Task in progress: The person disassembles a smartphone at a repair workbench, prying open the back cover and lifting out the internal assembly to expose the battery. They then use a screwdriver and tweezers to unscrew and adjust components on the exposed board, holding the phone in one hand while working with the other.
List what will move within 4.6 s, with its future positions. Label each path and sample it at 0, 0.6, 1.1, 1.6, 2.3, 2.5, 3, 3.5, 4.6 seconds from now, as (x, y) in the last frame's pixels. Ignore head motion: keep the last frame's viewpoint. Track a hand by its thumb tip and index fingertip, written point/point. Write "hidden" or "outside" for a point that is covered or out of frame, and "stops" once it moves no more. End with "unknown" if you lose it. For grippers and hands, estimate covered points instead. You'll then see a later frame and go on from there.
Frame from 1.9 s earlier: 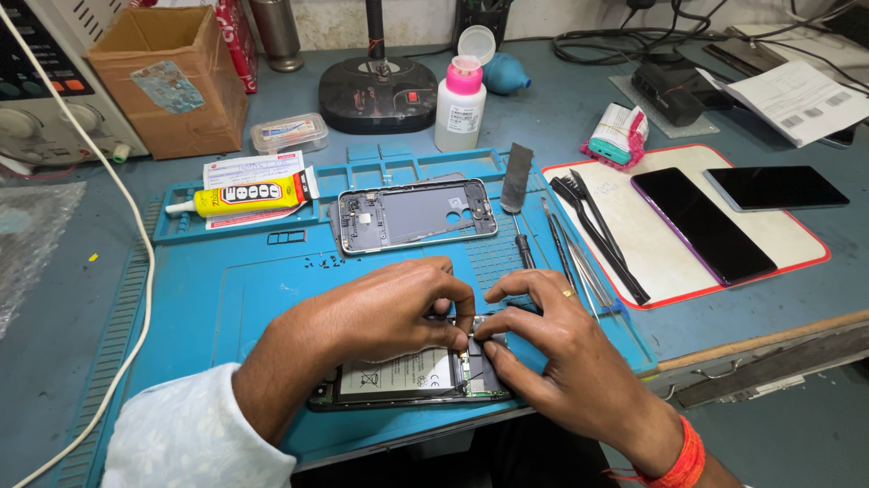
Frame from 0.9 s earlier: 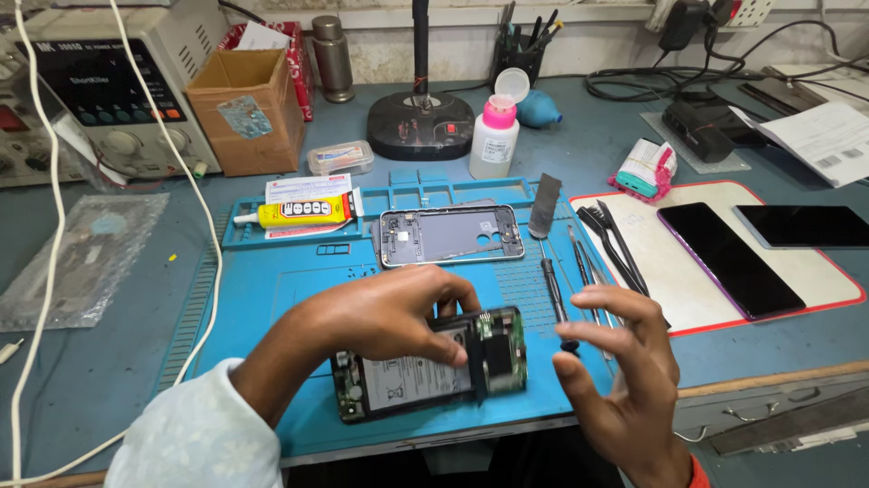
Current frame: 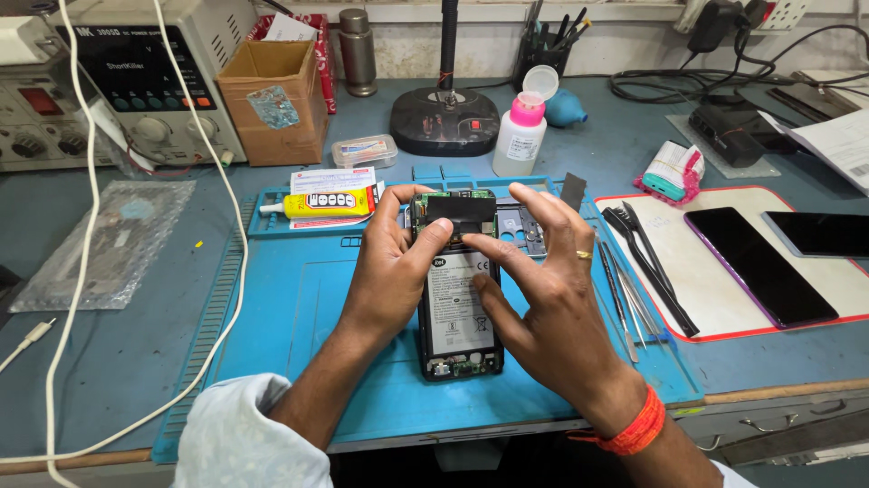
left hand: (445, 220)/(438, 196) (446, 222)/(459, 215) (443, 222)/(457, 212) (447, 224)/(463, 211) (446, 221)/(461, 211) (447, 222)/(463, 210) (443, 224)/(459, 213) (445, 223)/(462, 209) (441, 227)/(463, 194)
right hand: (480, 284)/(469, 241) (475, 278)/(463, 237) (472, 269)/(465, 242) (465, 268)/(461, 240) (472, 264)/(454, 241) (476, 269)/(453, 240) (470, 266)/(451, 245) (465, 263)/(465, 247) (471, 272)/(467, 244)

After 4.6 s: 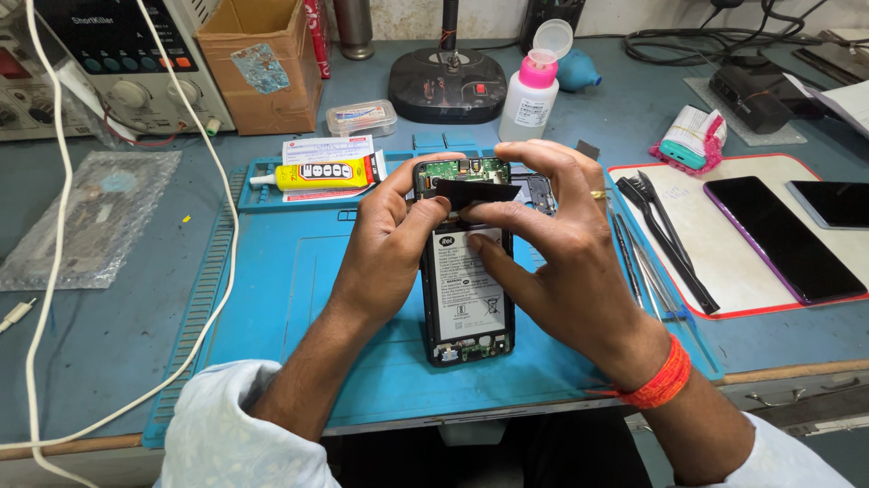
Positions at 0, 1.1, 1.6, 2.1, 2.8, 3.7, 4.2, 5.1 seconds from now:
left hand: (445, 199)/(467, 163) (446, 201)/(466, 165) (454, 207)/(465, 162) (460, 207)/(467, 172) (474, 222)/(469, 167) stops
right hand: (476, 246)/(473, 217) (471, 246)/(469, 220) (478, 239)/(465, 224) (538, 214)/(530, 199) (503, 242)/(503, 201) (504, 203)/(520, 184) (501, 213)/(492, 175) (519, 207)/(513, 183)

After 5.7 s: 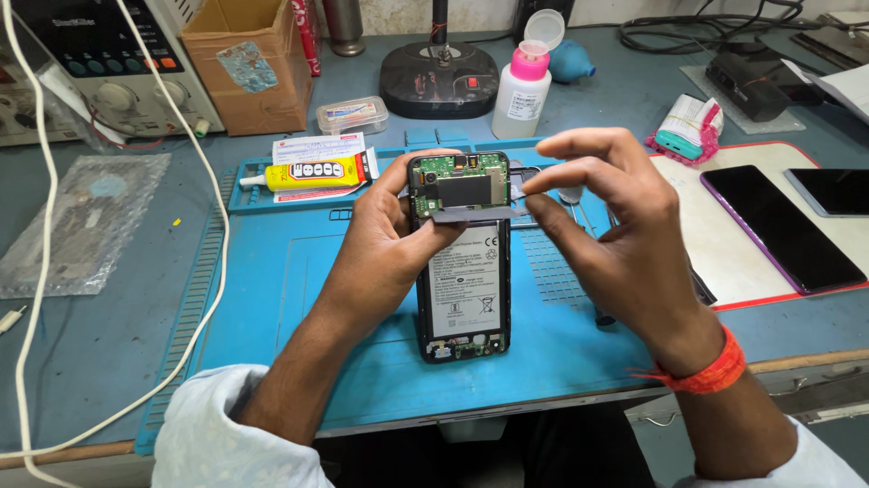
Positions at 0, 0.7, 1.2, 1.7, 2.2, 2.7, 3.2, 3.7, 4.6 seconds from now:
silver metal tweezers: hidden hidden (652, 276) (652, 276) (653, 276) (694, 210) (631, 203) (644, 185) (639, 178)
left hand: (468, 219)/(462, 163) (456, 205)/(457, 166) (469, 219)/(461, 165) (467, 214)/(461, 162) (464, 205)/(457, 167) (473, 219)/(460, 164) (474, 228)/(464, 163) (481, 231)/(470, 165) (481, 232)/(473, 164)
right hand: (532, 206)/(534, 188) (559, 244)/(559, 226) (612, 230)/(611, 200) (627, 253)/(656, 250) (631, 243)/(657, 243) (707, 180)/(702, 191) (658, 174)/(645, 173) (617, 209)/(632, 180) (599, 183)/(666, 144)

